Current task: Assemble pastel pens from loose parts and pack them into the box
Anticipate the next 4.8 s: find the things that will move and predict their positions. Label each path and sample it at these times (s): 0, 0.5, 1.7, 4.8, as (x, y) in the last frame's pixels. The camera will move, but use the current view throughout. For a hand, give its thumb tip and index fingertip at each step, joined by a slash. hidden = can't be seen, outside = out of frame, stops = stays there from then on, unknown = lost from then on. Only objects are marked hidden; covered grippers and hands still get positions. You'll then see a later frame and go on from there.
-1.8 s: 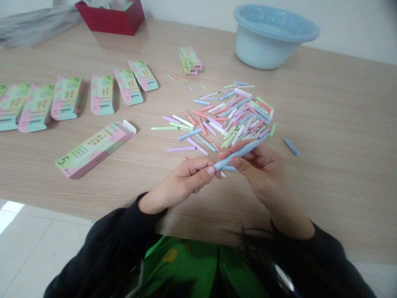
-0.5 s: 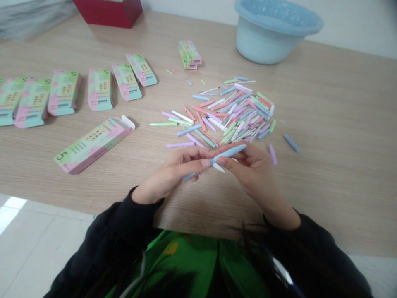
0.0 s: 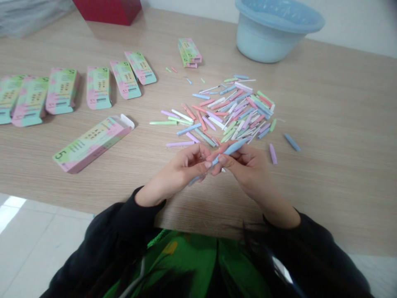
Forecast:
assembled blue pen: (218, 160) (237, 148) (211, 155) hidden
open pastel pen box: (94, 144) (94, 144) (94, 144) (94, 169)
left hand: (221, 163)/(211, 165) (213, 156)/(211, 173) (211, 160)/(215, 176) (142, 184)/(113, 136)
right hand: (217, 158)/(217, 159) (225, 152)/(226, 148) (222, 143)/(213, 149) unknown

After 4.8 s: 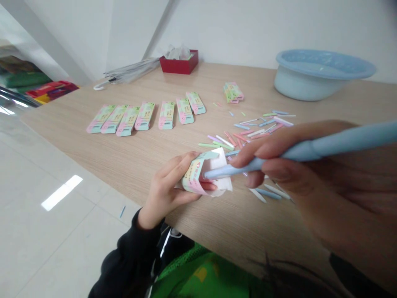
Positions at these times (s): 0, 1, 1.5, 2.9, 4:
open pastel pen box: (202, 174) (201, 170) (156, 156) stops
left hand: (209, 192)/(203, 154) (209, 184)/(198, 155) (170, 162)/(164, 145) (222, 161)/(223, 162) (231, 166)/(227, 181)
right hand: (260, 165)/(252, 171) (223, 176)/(209, 177) (268, 187)/(257, 187) (274, 182)/(266, 177) (249, 174)/(254, 177)

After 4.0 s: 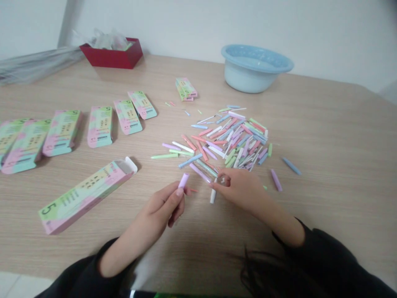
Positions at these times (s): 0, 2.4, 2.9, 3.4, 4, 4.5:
purple pen barrel: (182, 183) hidden hidden (167, 180) (184, 182) (182, 179)
right hand: (213, 183)/(218, 184) (241, 123)/(236, 125) (227, 149)/(225, 152) (215, 162)/(214, 156) (231, 161)/(234, 163) (226, 176)/(220, 177)

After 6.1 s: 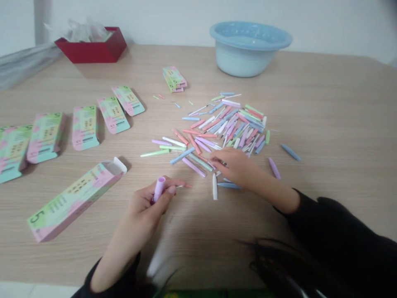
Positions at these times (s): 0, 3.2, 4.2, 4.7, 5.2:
purple pen barrel: (158, 190) (150, 198) (159, 200) (149, 195) (166, 174)
left hand: (177, 187)/(184, 189) (167, 187)/(170, 188) (172, 192)/(179, 194) (158, 189)/(164, 185) (164, 175)/(171, 171)
right hand: (213, 162)/(208, 165) (221, 116)/(222, 120) (233, 130)/(225, 132) (225, 129)/(217, 130) (224, 138)/(208, 132)

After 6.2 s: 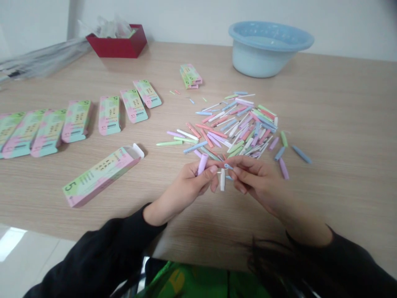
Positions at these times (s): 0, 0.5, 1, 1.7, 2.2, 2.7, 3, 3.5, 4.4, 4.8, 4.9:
purple pen barrel: (202, 165) (210, 170) (204, 167) (207, 170) (184, 154) (177, 151) (169, 151) stops
blue pen barrel: (195, 147) (195, 147) (195, 147) (195, 147) (195, 147) (195, 147) (199, 145) (206, 150) (230, 164) (216, 161) (214, 157)
small blue pen clicker: (228, 167) (223, 176) (223, 175) (223, 174) (226, 168) hidden hidden hidden hidden hidden hidden
left hand: (222, 167)/(225, 182) (225, 173)/(222, 194) (219, 167)/(212, 186) (223, 171)/(217, 189) (191, 157)/(189, 160) (182, 154)/(173, 147) (196, 147)/(193, 144) (202, 142)/(202, 142) (233, 166)/(231, 170) (226, 154)/(229, 166) (224, 151)/(227, 161)
right hand: (230, 171)/(223, 166) (226, 181)/(212, 177) (233, 174)/(228, 173) (223, 180)/(215, 177) (228, 170)/(224, 170) (236, 171)/(228, 172) (237, 170)/(229, 172) (237, 169)/(230, 171) (245, 159)/(233, 163) (246, 160)/(235, 148) (244, 161)/(233, 154)

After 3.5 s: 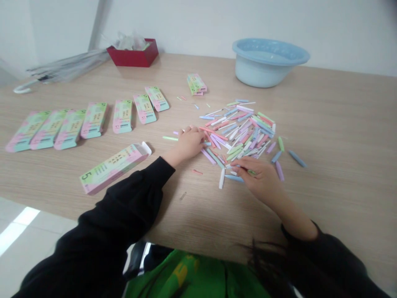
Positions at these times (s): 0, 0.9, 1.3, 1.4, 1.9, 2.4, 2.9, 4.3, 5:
blue pen barrel: (207, 149) (227, 159) (214, 155) (212, 151) (199, 144) (206, 151) (203, 165) (189, 169) (209, 181)
left hand: (204, 144)/(204, 143) (230, 161)/(228, 166) (223, 150)/(226, 161) (221, 147)/(224, 156) (208, 131)/(212, 140) (213, 148)/(217, 159) (202, 169)/(205, 180) (193, 175)/(195, 182) (215, 183)/(220, 190)
right hand: (234, 168)/(228, 169) (240, 156)/(230, 159) (241, 156)/(232, 146) (239, 158)/(230, 151) (234, 165)/(225, 163) (245, 161)/(237, 156) (242, 180)/(237, 180) (235, 135)/(231, 136) (245, 150)/(234, 166)

